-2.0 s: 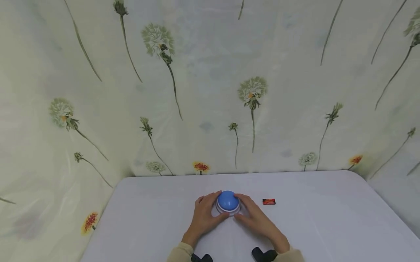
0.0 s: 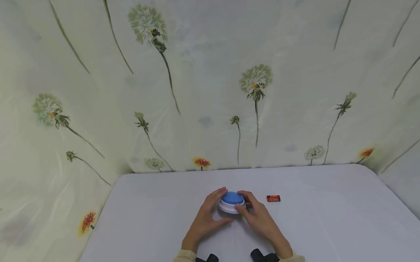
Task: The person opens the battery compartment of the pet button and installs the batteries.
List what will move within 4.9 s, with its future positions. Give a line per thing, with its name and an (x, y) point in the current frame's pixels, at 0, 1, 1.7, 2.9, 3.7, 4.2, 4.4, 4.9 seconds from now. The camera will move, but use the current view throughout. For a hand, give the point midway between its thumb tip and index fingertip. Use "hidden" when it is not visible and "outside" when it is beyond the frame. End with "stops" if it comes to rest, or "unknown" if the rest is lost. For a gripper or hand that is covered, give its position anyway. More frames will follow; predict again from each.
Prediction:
left hand: (236, 203) (229, 196) (228, 196) (236, 203) stops
right hand: (243, 197) (245, 194) (241, 196) (245, 200) (237, 208) stops

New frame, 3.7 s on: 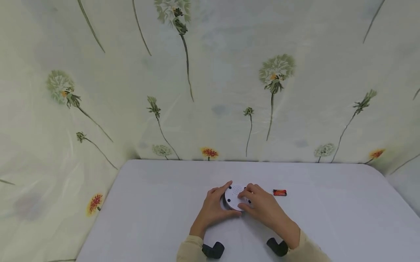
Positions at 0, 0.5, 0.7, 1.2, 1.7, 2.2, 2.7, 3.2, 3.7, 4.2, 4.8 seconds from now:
white battery cover: (238, 202) (237, 202) (237, 202) (237, 202) (238, 203) (238, 201) (240, 200) (244, 202) (253, 209) (270, 225) (264, 240)
right hand: (246, 200) (247, 200) (245, 200) (246, 202) (248, 205) (248, 203) (252, 204) (258, 207) (266, 216) (281, 230) (278, 241)

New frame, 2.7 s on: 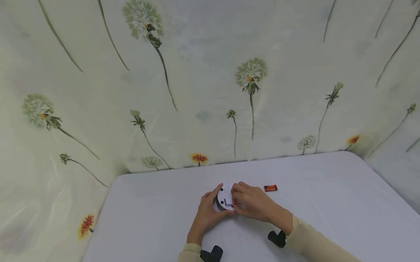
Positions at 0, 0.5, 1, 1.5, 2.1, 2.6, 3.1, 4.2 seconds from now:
white battery cover: (231, 200) (235, 202) (244, 208) (262, 221) (257, 237) stops
right hand: (242, 203) (248, 205) (256, 213) (272, 224) (271, 236) (269, 236) (265, 235) (278, 191)

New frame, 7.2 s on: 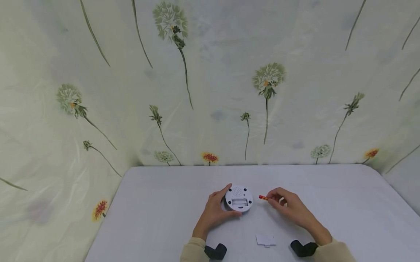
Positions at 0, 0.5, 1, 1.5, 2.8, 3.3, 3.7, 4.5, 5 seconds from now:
red and black battery: (264, 198) (257, 197) (252, 199) (247, 200) (239, 201) stops
right hand: (274, 197) (265, 195) (260, 196) (256, 198) (249, 199) (248, 200) (248, 200) (249, 200) (259, 192)

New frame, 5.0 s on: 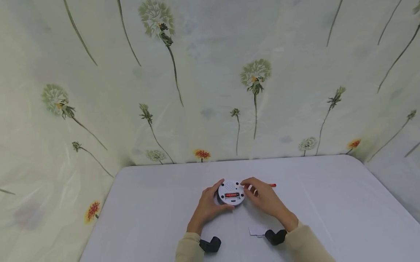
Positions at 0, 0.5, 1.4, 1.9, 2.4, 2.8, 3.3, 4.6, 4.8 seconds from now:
red and black battery: (272, 186) (272, 186) (271, 187) (269, 187) (263, 187) (256, 185) (250, 184) (236, 194) (234, 196)
right hand: (250, 185) (272, 180) (274, 187) (273, 187) (266, 187) (260, 185) (253, 184) (241, 193) (239, 194)

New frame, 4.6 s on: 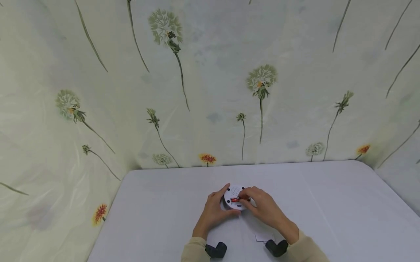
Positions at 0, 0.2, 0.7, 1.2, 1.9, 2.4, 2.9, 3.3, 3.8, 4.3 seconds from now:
right hand: (247, 197) (245, 198) (241, 201) (240, 193) (240, 188) stops

